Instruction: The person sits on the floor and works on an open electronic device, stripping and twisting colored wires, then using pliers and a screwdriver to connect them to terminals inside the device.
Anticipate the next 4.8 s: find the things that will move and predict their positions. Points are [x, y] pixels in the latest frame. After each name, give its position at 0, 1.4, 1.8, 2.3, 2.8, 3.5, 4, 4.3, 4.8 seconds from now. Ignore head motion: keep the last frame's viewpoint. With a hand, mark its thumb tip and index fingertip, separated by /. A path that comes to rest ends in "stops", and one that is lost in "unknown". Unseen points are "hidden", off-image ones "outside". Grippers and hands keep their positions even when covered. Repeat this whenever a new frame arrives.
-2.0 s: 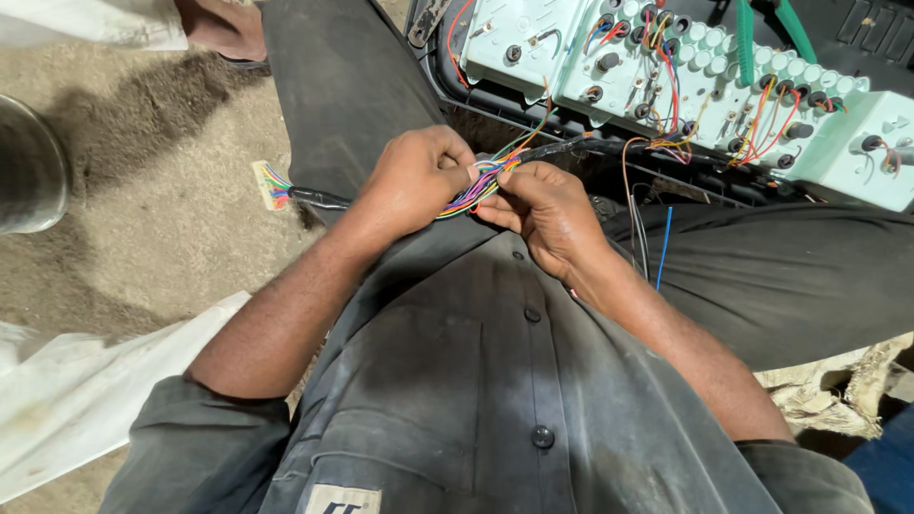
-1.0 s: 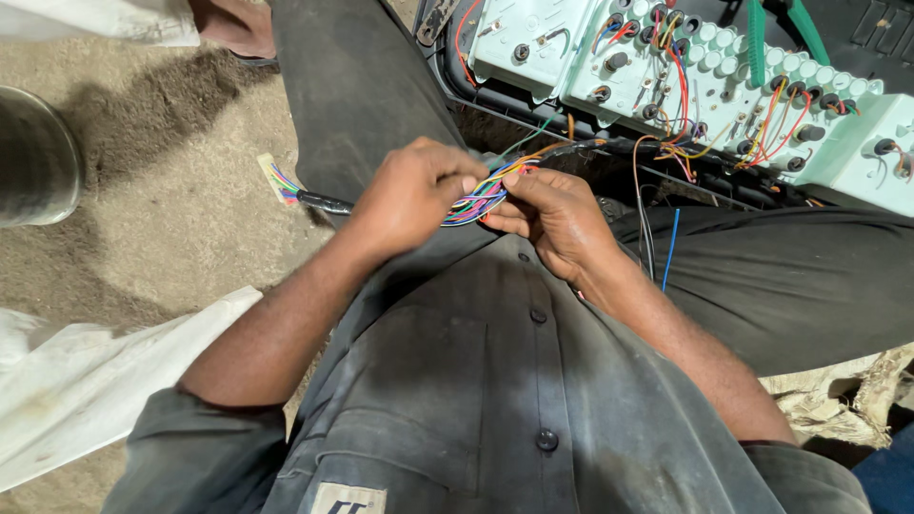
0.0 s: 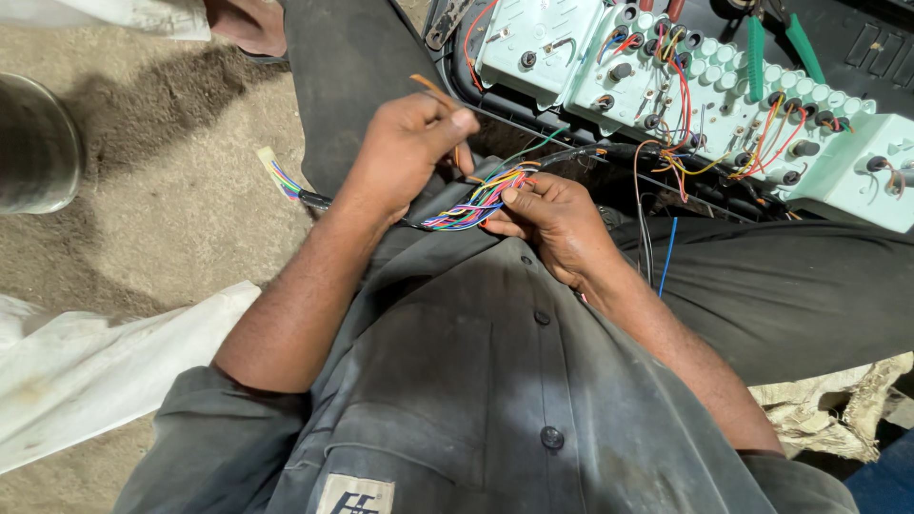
multicolored wiring harness with black tape: [478, 203] [480, 202] [478, 214] [489, 201] [488, 202] [491, 194] [499, 197] [505, 201] [504, 207]
left hand: [466, 118]/[473, 132] [495, 141]/[493, 140] [531, 169]/[532, 155] [517, 149]/[515, 152] [509, 143]/[508, 149] [503, 151]/[502, 151] [505, 165]/[504, 167] [506, 170]/[506, 171] [525, 187]/[518, 178]
right hand: [509, 189]/[494, 190] [512, 186]/[498, 183] [515, 186]/[502, 182] [515, 190]/[500, 187] [515, 190]/[503, 188] [530, 169]/[519, 182] [552, 152]/[541, 132] [557, 167]/[549, 151] [561, 161]/[559, 149]

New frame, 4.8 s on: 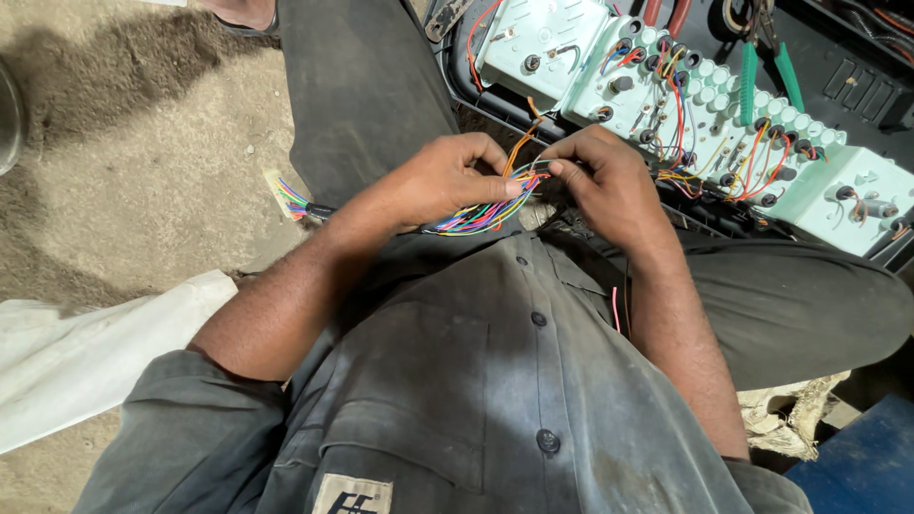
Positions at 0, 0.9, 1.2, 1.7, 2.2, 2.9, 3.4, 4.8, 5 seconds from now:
multicolored wiring harness with black tape: [493, 208] [491, 204] [485, 196] [499, 156] [488, 135] [480, 135] [479, 133] [467, 150] [468, 140]
left hand: [516, 190]/[508, 180] [491, 149]/[495, 149] [455, 119]/[462, 116] [497, 177]/[490, 159] [461, 143]/[467, 149] [463, 133]/[455, 155] [457, 135]/[458, 147] [456, 186]/[440, 168] [457, 159]/[425, 170]
right hand: [551, 166]/[551, 154] [546, 162]/[548, 134] [546, 166]/[544, 165] [535, 160]/[547, 143] [537, 164]/[544, 140] [495, 186]/[500, 170] [506, 209]/[491, 200] [573, 146]/[563, 153] [574, 159]/[570, 153]

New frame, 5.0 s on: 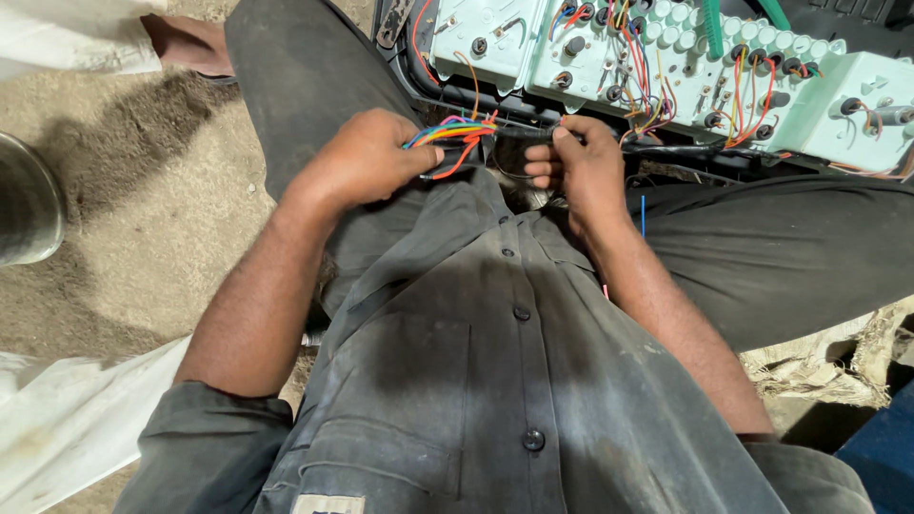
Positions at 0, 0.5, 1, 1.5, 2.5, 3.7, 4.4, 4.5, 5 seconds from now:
multicolored wiring harness with black tape: [448, 136] [444, 148] [451, 141] [458, 169] [488, 183] [509, 169] [512, 179] stops
left hand: [438, 157]/[411, 174] [448, 209]/[421, 164] [434, 156]/[425, 178] [439, 198]/[451, 159] [483, 209]/[486, 171] [487, 182]/[488, 170] [499, 210]/[502, 179] [492, 210]/[503, 186] [488, 202]/[497, 183]
right hand: [561, 132]/[557, 127] [480, 140]/[472, 156] [486, 175]/[470, 158] [491, 170]/[484, 150] [521, 166]/[521, 164] [546, 153]/[548, 132] [538, 162]/[545, 162] [532, 166]/[540, 167] [526, 172]/[533, 166]

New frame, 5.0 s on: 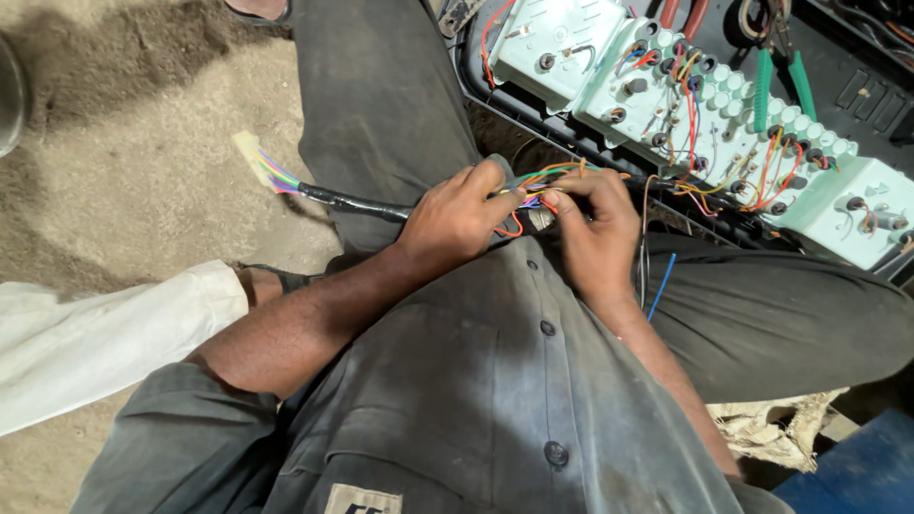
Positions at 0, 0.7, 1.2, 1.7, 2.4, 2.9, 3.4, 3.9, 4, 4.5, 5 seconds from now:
multicolored wiring harness with black tape: [527, 198] [509, 205] [488, 200] [485, 194] [482, 175] [486, 177] [482, 195] [487, 186] stops
left hand: [504, 212]/[517, 196] [526, 186]/[523, 161] [498, 127]/[498, 129] [490, 86]/[488, 103] [476, 57]/[483, 73] [478, 59]/[485, 75] [481, 78]/[488, 91] [453, 72]/[461, 87] [454, 73]/[464, 81] [473, 59]/[484, 63] [476, 50]/[468, 84]
right hand: [548, 192]/[557, 188] [544, 179]/[546, 171] [549, 166]/[550, 161] [566, 162]/[565, 174] [508, 209]/[506, 208] [518, 190]/[497, 188] [512, 182]/[500, 187] [512, 187]/[497, 176] [509, 187]/[497, 174] [509, 179]/[498, 170] [507, 181]/[495, 177]

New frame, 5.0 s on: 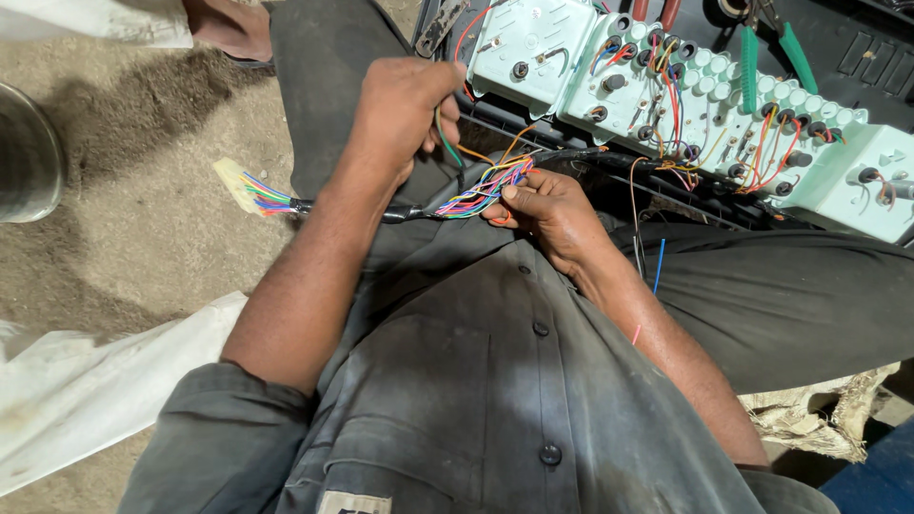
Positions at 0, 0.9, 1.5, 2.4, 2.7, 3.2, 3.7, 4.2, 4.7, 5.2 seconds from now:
multicolored wiring harness with black tape: [483, 191] [494, 180] [491, 171] [484, 169] [484, 169] [483, 164] [476, 163] [493, 167] stops
red-handled long-nose pliers: [656, 10] [656, 10] [656, 10] [656, 10] [656, 10] [656, 10] [656, 10] [656, 10] [656, 10] outside
left hand: [456, 65]/[453, 99] [497, 88]/[500, 96] [460, 63]/[475, 44] [471, 63]/[476, 56] [471, 58]/[476, 53] [483, 46]/[473, 51] [474, 49]/[474, 55] [527, 107]/[529, 97] [526, 111]/[534, 121] [513, 81]/[525, 85]
right hand: [505, 187]/[493, 184] [518, 172]/[513, 182] [518, 165]/[513, 178] [510, 160]/[508, 176] [510, 159]/[505, 176] [516, 153]/[506, 171] [523, 179]/[521, 172] [537, 98]/[538, 90] [649, 53]/[616, 73] outside

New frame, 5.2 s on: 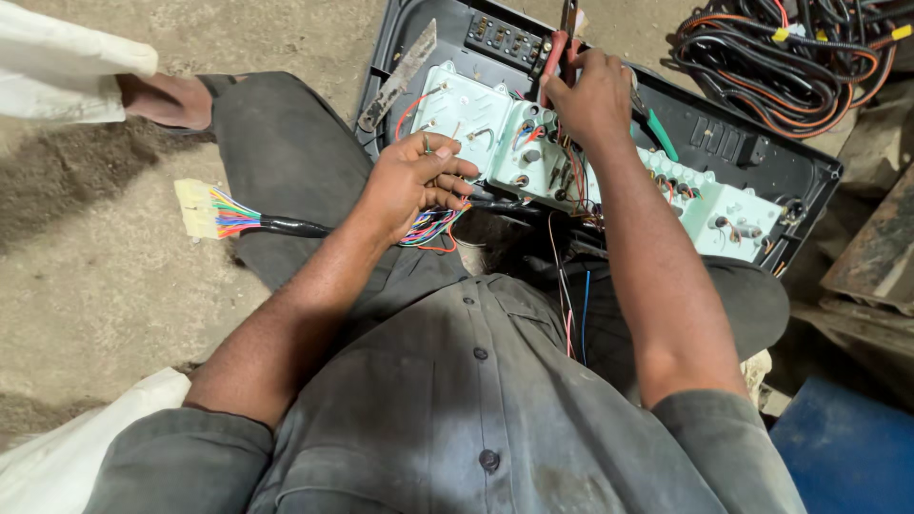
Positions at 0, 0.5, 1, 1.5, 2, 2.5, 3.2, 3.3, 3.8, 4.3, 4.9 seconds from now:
red-handled long-nose pliers: [564, 40] [585, 24] [529, 193] [488, 199] [485, 201] [484, 203] [470, 204] [472, 198] [624, 159] [514, 197] [496, 205]
left hand: [446, 149]/[456, 152] [447, 159]/[457, 163] [448, 168]/[459, 165] [464, 185]/[463, 189] [466, 187]/[465, 187] [464, 186]/[465, 194] [449, 180]/[440, 196] [480, 191]/[447, 196] [438, 164]/[433, 146] [449, 166]/[455, 159] [472, 192]/[459, 195]
right hand: [546, 75]/[580, 56] [576, 54]/[581, 52] [527, 254]/[511, 224] [503, 232]/[501, 205] [505, 245]/[503, 212] [503, 224]/[499, 208] [490, 254]/[467, 250] [486, 255]/[468, 241] [559, 204]/[574, 156] [522, 243]/[513, 200] [514, 234]/[512, 203]

